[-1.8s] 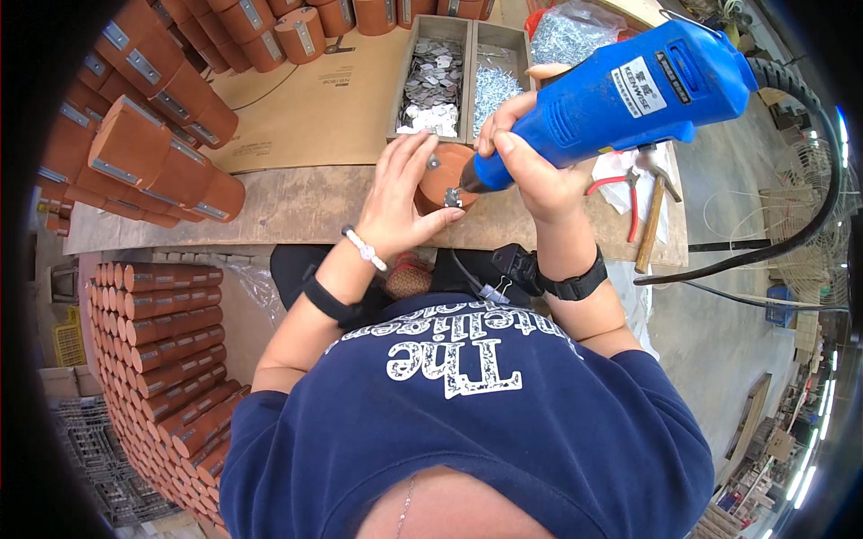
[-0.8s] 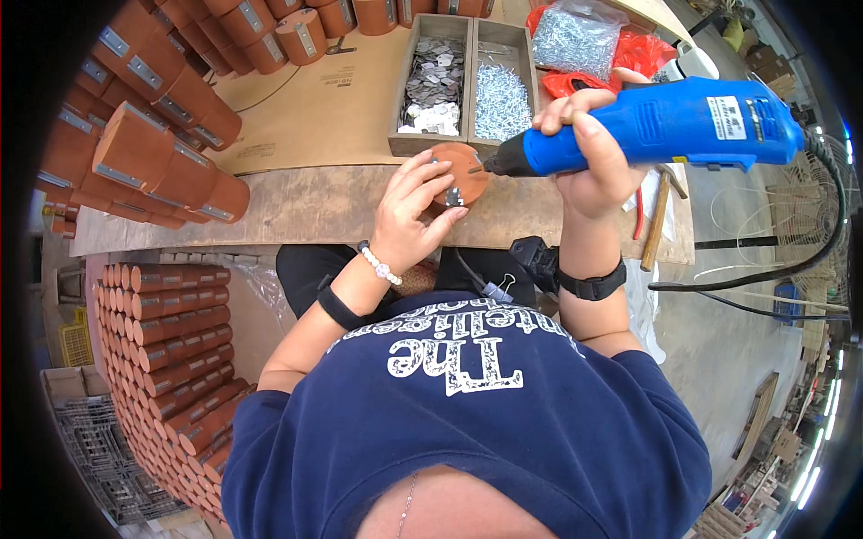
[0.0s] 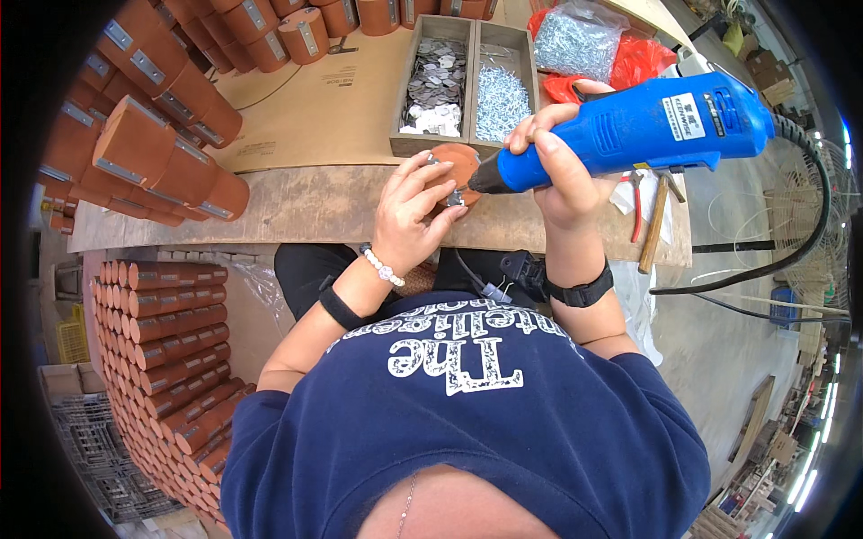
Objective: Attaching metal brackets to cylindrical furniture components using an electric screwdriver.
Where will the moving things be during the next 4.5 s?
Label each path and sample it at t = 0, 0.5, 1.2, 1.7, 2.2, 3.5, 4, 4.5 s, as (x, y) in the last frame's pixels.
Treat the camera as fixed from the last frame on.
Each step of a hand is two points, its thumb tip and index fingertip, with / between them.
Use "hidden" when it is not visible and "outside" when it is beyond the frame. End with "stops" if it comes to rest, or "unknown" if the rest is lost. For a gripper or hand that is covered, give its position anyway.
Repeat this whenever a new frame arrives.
blue electric screwdriver: (631, 132) (620, 121) (578, 129) (585, 119) (587, 124) (528, 86) (632, 127) (620, 129)
red-brown cylinder with brackets: (454, 172) (456, 175) (458, 183) (461, 173) (458, 178) (423, 180) (462, 170) (463, 172)
right hand: (545, 134)/(584, 81) (513, 142)/(550, 83) (489, 155)/(527, 97) (498, 141)/(534, 87) (499, 147)/(539, 88) (464, 136)/(500, 76) (531, 132)/(577, 72) (523, 137)/(566, 79)

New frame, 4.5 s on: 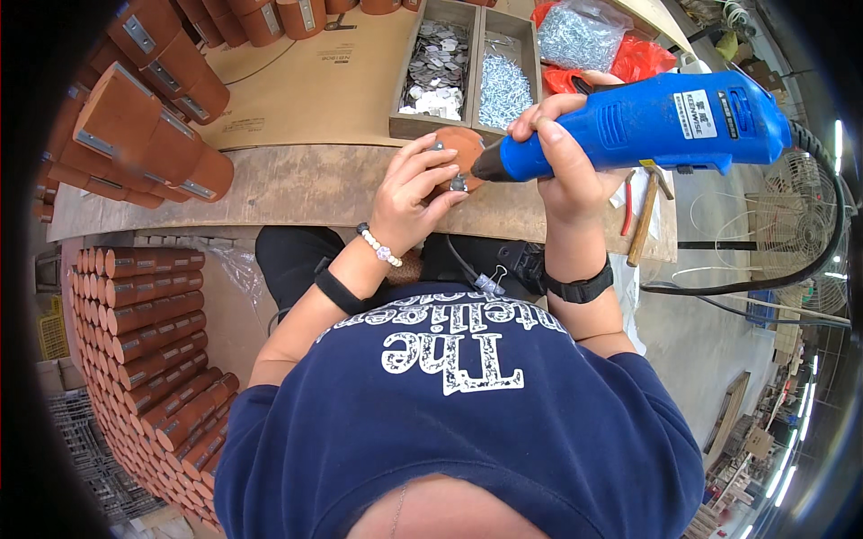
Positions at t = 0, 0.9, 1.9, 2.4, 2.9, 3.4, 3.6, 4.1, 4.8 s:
blue electric screwdriver: (641, 128) (635, 103) (667, 122) (678, 147) (696, 170) (689, 189) (700, 201) stops
red-brown cylinder with brackets: (458, 156) (458, 155) (458, 163) (455, 162) (466, 176) (456, 168) stops
left hand: (457, 194)/(454, 170) (457, 195)/(454, 172) (473, 200)/(453, 142) (468, 202)/(439, 130) (453, 200)/(491, 136) (494, 125)/(509, 106) (493, 123)/(497, 110) (485, 119)/(488, 109) (483, 104)/(486, 100)
right hand: (545, 125)/(590, 73) (526, 117)/(563, 66) (586, 110)/(622, 64) (626, 138)/(653, 91) (651, 154)/(677, 118) (652, 177)/(679, 149) (660, 183)/(686, 159) (665, 183)/(690, 161) (657, 187)/(690, 166)

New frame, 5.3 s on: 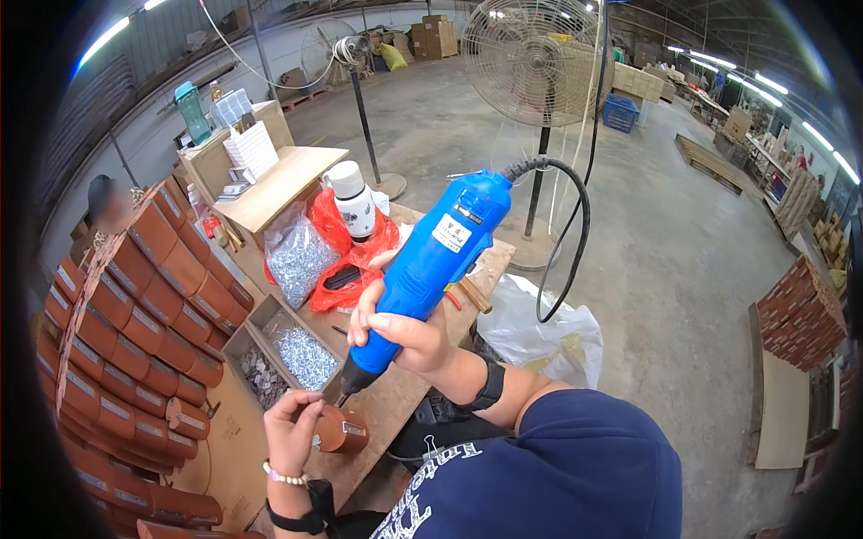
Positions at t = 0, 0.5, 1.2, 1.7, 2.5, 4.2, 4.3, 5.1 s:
blue electric screwdriver: (426, 269) (426, 277) (413, 285) (413, 280) (409, 293) (410, 295) (412, 294) (435, 280)
small silver screw: (324, 400) (336, 416) (360, 424) (366, 417) (371, 409) (348, 418) (350, 419) (368, 404)
left hand: (318, 404)/(318, 398) (333, 421)/(335, 415) (354, 424)/(360, 423) (364, 422)/(367, 417) (367, 415)/(363, 404) (290, 393)/(273, 378) (293, 395)/(275, 380) (299, 407)/(297, 399)
right hand: (379, 322)/(377, 260) (378, 333)/(372, 262) (374, 364)/(348, 290) (386, 326)/(369, 265) (397, 319)/(373, 262) (394, 319)/(382, 265) (393, 320)/(383, 267) (420, 299)/(407, 253)

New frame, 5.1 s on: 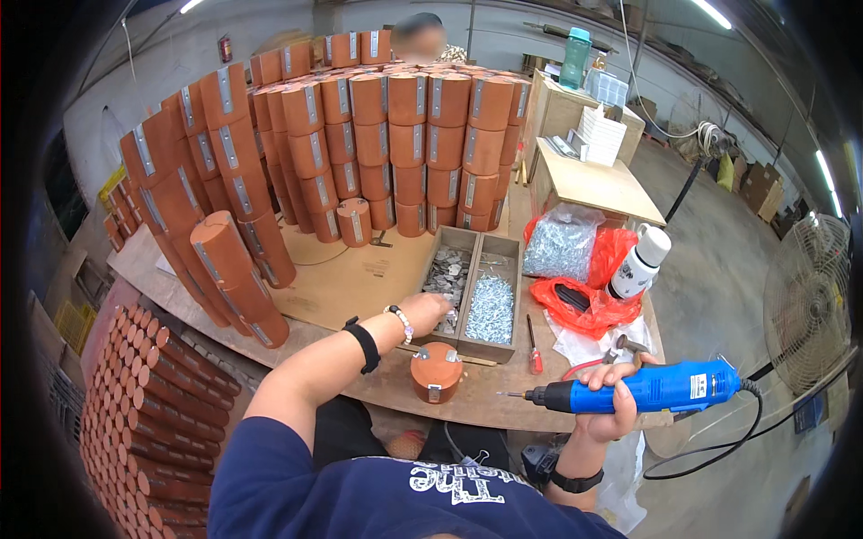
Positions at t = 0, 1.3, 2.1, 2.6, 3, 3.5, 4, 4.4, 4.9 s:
blue electric screwdriver: (642, 388) (653, 397) (643, 395) (622, 376) (613, 364) (594, 366) (574, 356) (552, 350) (541, 347)
small silver screw: (502, 393) (497, 391) (506, 389) (489, 386) (468, 385) (461, 385) (450, 384) (433, 378) (425, 370)
small flat metal bracket: hidden hidden (439, 300) (427, 338) (421, 378) (443, 381) stops
left hand: (436, 321)/(442, 316) (445, 294)/(448, 284) (444, 292)/(447, 286) (431, 324)/(433, 319) (415, 379)/(417, 373) (438, 384)/(437, 380) (438, 391)/(439, 373) stops
right hand: (623, 387)/(647, 349) (622, 392)/(662, 344) (652, 386)/(671, 339) (634, 368)/(644, 318) (599, 366)/(616, 315) (593, 366)/(605, 313) (578, 355)/(584, 302) (541, 349)/(550, 296) (503, 343)/(535, 295)

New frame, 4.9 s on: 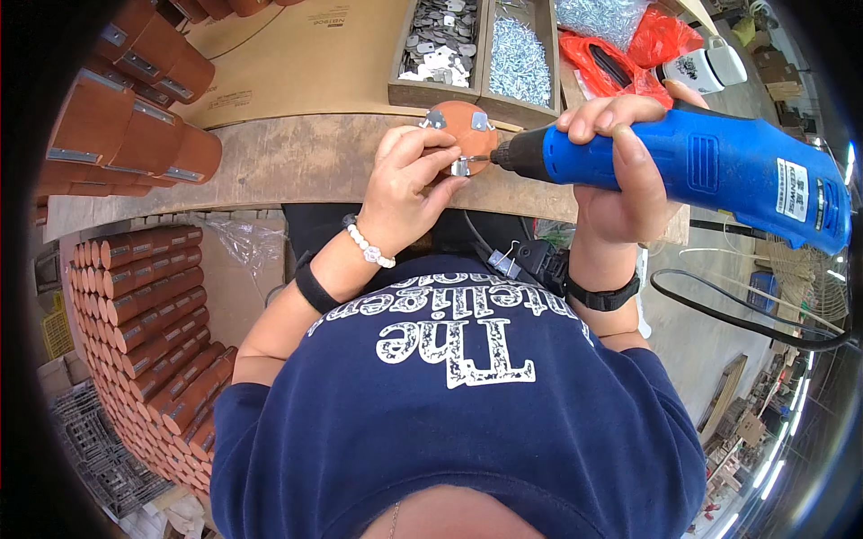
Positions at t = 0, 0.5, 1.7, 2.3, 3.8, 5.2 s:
blue electric screwdriver: (685, 162) (686, 157) (675, 78) (659, 68) (717, 157) (691, 117)
left hand: (457, 180)/(459, 153) (459, 179)/(461, 154) (457, 177)/(459, 157) (455, 177)/(459, 155) (444, 184)/(448, 99) (462, 194)/(441, 106)
right hand: (628, 134)/(671, 73) (594, 131)/(654, 68) (521, 94)/(571, 27) (508, 92)/(556, 27) (679, 147)/(710, 88) (612, 83)/(663, 56)

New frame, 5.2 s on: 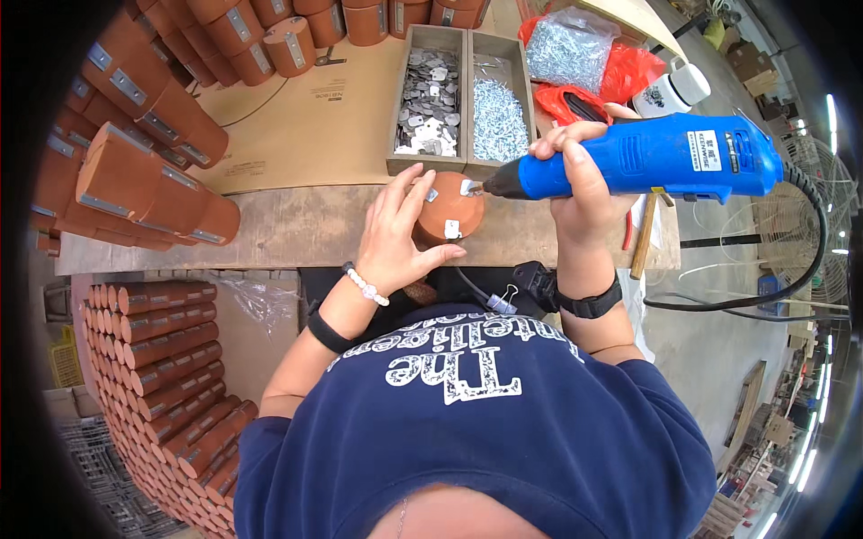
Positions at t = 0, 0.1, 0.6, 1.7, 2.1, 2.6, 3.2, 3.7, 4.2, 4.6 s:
blue electric screwdriver: (641, 159) (643, 167) (629, 184) (600, 123) (634, 173) (647, 210) (624, 207) (611, 202) (605, 196) (597, 199)
left hand: (457, 254)/(432, 177) (458, 252)/(434, 180) (452, 243)/(449, 210) (452, 234)/(449, 211) (454, 244)/(439, 197) (453, 245)/(419, 178) (452, 244)/(420, 183) (456, 252)/(423, 195) (453, 240)/(422, 185) (448, 240)/(420, 187)
right hand: (567, 146)/(613, 106) (571, 151)/(615, 110) (544, 182)/(585, 127) (486, 169)/(517, 107) (589, 169)/(610, 123) (628, 200)/(637, 171) (604, 199)/(614, 175) (588, 201)/(601, 180) (581, 196)/(593, 175) (581, 191)/(588, 178)

